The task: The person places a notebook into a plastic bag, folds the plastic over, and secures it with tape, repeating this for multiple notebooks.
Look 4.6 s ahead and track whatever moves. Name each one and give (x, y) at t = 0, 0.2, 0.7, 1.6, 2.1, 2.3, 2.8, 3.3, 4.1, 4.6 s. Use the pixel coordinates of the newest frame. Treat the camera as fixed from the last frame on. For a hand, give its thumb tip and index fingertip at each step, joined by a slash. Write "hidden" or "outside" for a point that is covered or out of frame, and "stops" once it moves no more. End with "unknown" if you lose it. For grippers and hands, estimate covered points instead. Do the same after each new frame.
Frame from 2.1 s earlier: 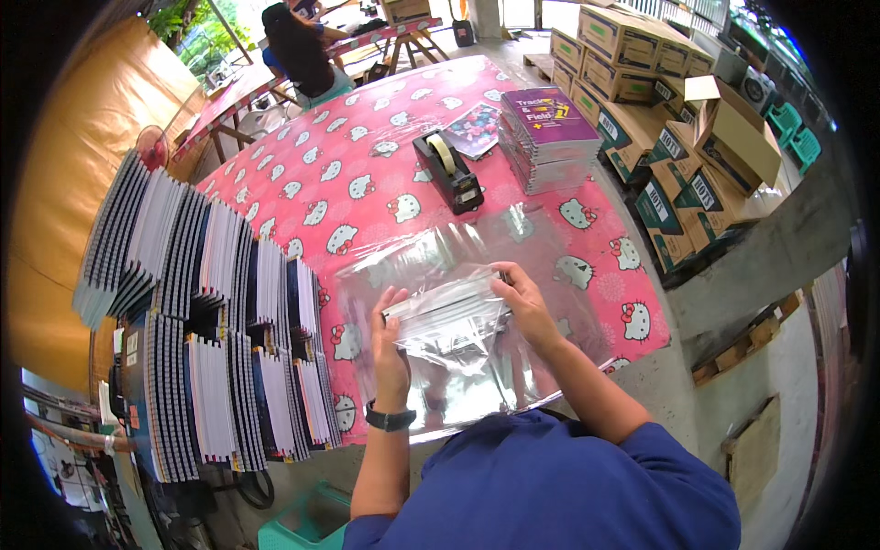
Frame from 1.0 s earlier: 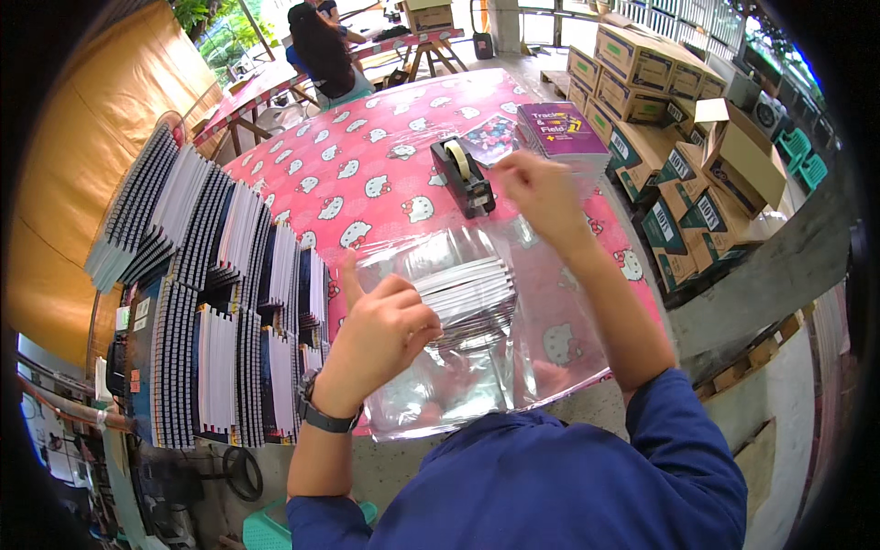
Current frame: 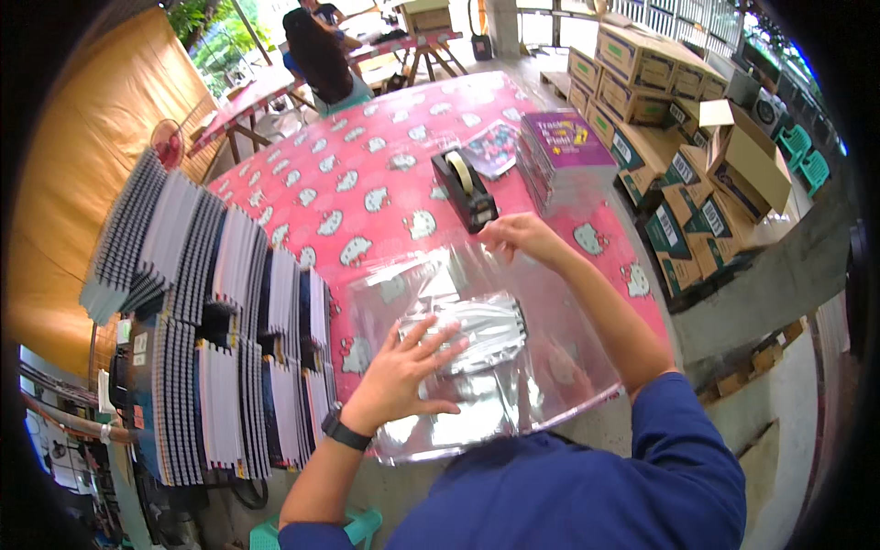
left hand: (456, 409)/(467, 342) (458, 412)/(469, 347) (456, 409)/(470, 342) (467, 352)/(461, 319) (456, 379)/(456, 347) (455, 364)/(449, 341) (442, 322)/(426, 302) (528, 366)/(485, 315) (520, 367)/(490, 308) unknown
right hand: (491, 231)/(482, 232) (479, 195)/(489, 198) (514, 195)/(519, 198) (496, 252)/(505, 257) (504, 369)/(479, 322) (480, 356)/(479, 336) (447, 300)/(467, 298) (472, 197)/(481, 203) (492, 218)/(494, 230) (499, 230)/(500, 239)

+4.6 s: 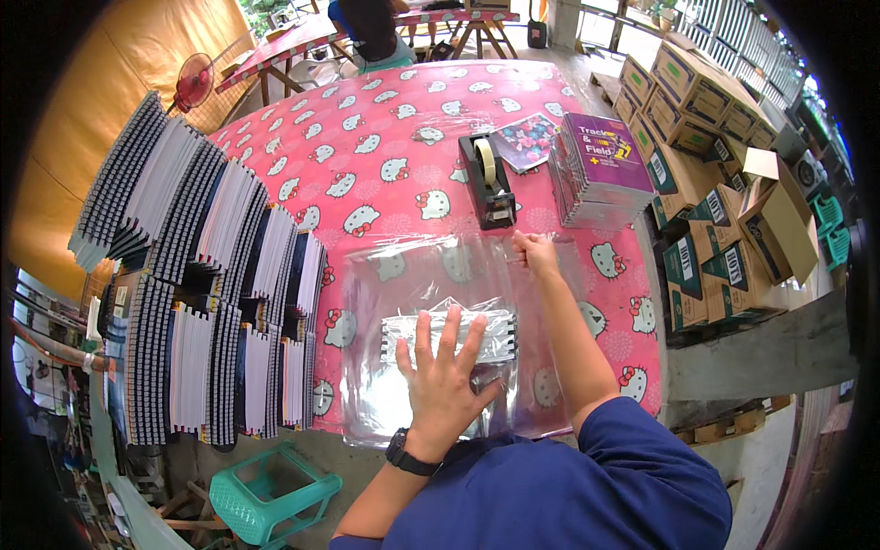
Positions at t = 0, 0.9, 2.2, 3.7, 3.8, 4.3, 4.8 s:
plastic-wrapped bundle of spiral notebooks: (451, 336) (452, 337) (453, 342) (451, 349) (450, 344) (435, 359) (419, 364)
right hand: (516, 227)/(515, 237) (461, 285)/(496, 280) (451, 293)/(481, 291) (501, 385)/(517, 298) (480, 379)/(502, 298) (484, 325)/(477, 321) (469, 340)/(455, 334)

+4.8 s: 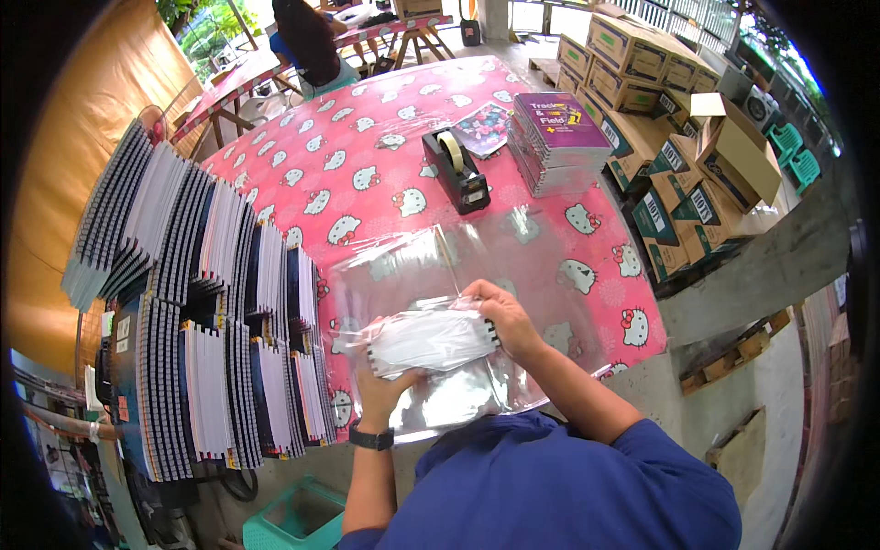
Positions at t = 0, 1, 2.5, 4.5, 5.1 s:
plastic-wrapped bundle of spiral notebooks: (432, 341) (438, 336) (439, 318) (429, 317) (432, 333)
left hand: (426, 367)/(382, 325) (405, 286)/(414, 257) (438, 405)/(434, 331) (410, 292)/(412, 272) (406, 342)/(398, 282)
right hand: (474, 305)/(460, 303) (482, 350)/(481, 317) (472, 167)/(477, 168) (452, 302)/(451, 283) (451, 338)/(429, 300)

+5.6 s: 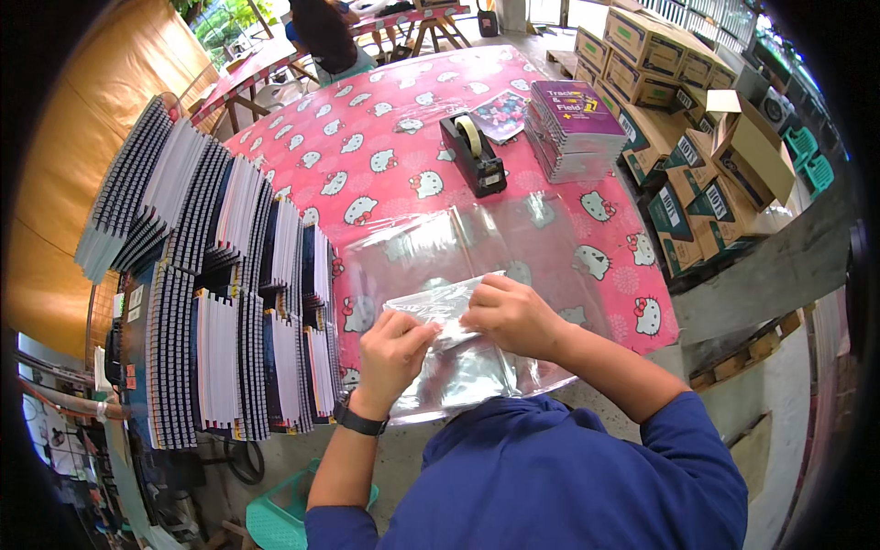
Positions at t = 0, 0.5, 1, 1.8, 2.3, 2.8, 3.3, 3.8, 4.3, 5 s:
plastic-wrapped bundle of spiral notebooks: (443, 311) (438, 291) (443, 285) (444, 294) (441, 299) (446, 292) (458, 291) (462, 297) stops
left hand: (429, 339)/(432, 328) (430, 266)/(422, 262) (459, 349)/(455, 346) (453, 345)/(411, 330) (453, 343)/(411, 332) (463, 336)/(401, 326) (470, 350)/(425, 333) (429, 280)/(407, 260) (438, 276)/(426, 262) (434, 286)/(408, 274)
right hand: (474, 325)/(469, 320) (441, 266)/(448, 256) (474, 344)/(475, 337) (484, 168)/(489, 167) (488, 246)/(487, 244) (462, 302)/(466, 271) (487, 155)/(496, 158) (466, 199)/(474, 205) (441, 267)/(466, 262) (497, 276)/(497, 267)

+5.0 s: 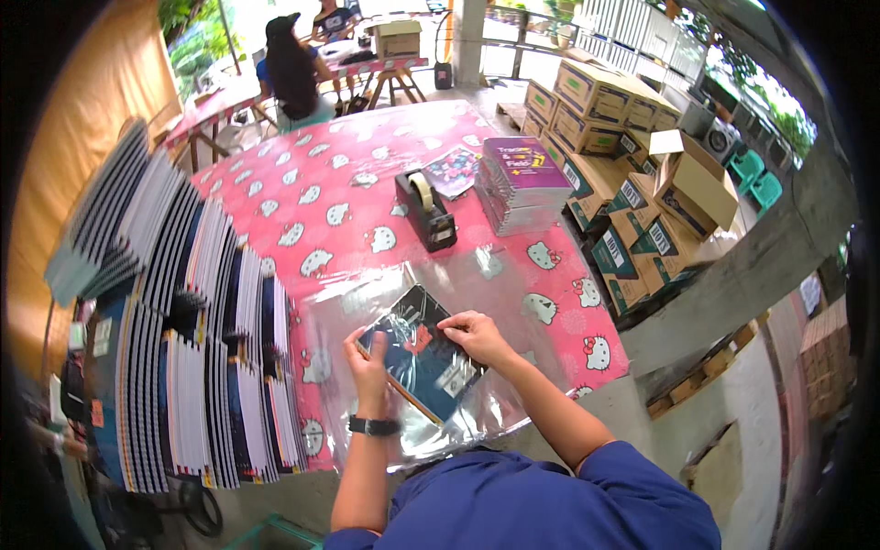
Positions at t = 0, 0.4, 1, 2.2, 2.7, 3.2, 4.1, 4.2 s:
plastic-wrapped bundle of spiral notebooks: (424, 352) (513, 322) (546, 150) (533, 157) stops
bundle of spiral notebooks with dark blue cover: (96, 209) (96, 209) (96, 209) (96, 209) (96, 209) (100, 215) (431, 338) (456, 353)
left hand: (397, 336)/(371, 324) (538, 377)/(585, 357) (512, 149)/(497, 142) (482, 256)/(464, 237) (69, 476)/(62, 450) (57, 209)/(79, 230) (412, 388)/(385, 348) (433, 390)/(411, 353)
right hand: (457, 326)/(456, 318) (567, 299)/(531, 307) (573, 159)/(569, 143) (590, 220)/(586, 215) (292, 205)/(279, 203) (120, 128)/(170, 132) (477, 365)/(464, 314) (485, 372)/(476, 326)

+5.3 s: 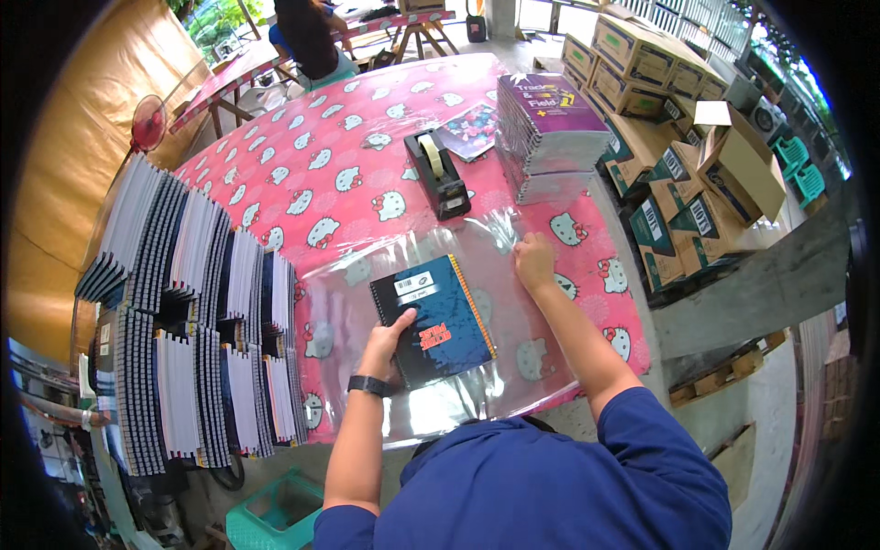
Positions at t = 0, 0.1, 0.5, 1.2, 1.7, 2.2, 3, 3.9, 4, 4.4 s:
clear plastic wrapping sheet: (502, 309) (503, 306) (508, 307) (507, 308) (511, 302) (498, 324) (461, 322) (445, 330) (440, 332) (422, 335)
left hand: (409, 315)/(408, 320) (398, 318)/(395, 323) (391, 324)/(392, 313) (524, 301)/(508, 305) (506, 308)/(498, 314) (506, 278)/(479, 260) (438, 334)/(368, 315) (418, 334)/(375, 317) (417, 334)/(378, 317) (392, 344)/(372, 322)
right hand: (512, 252)/(516, 250) (514, 250)/(517, 249) (516, 256)/(523, 254) (517, 287)/(520, 292) (544, 293)/(551, 286) (517, 378)/(512, 368) (473, 318)/(474, 308) (447, 323)/(468, 301) (451, 326)/(473, 297) unknown

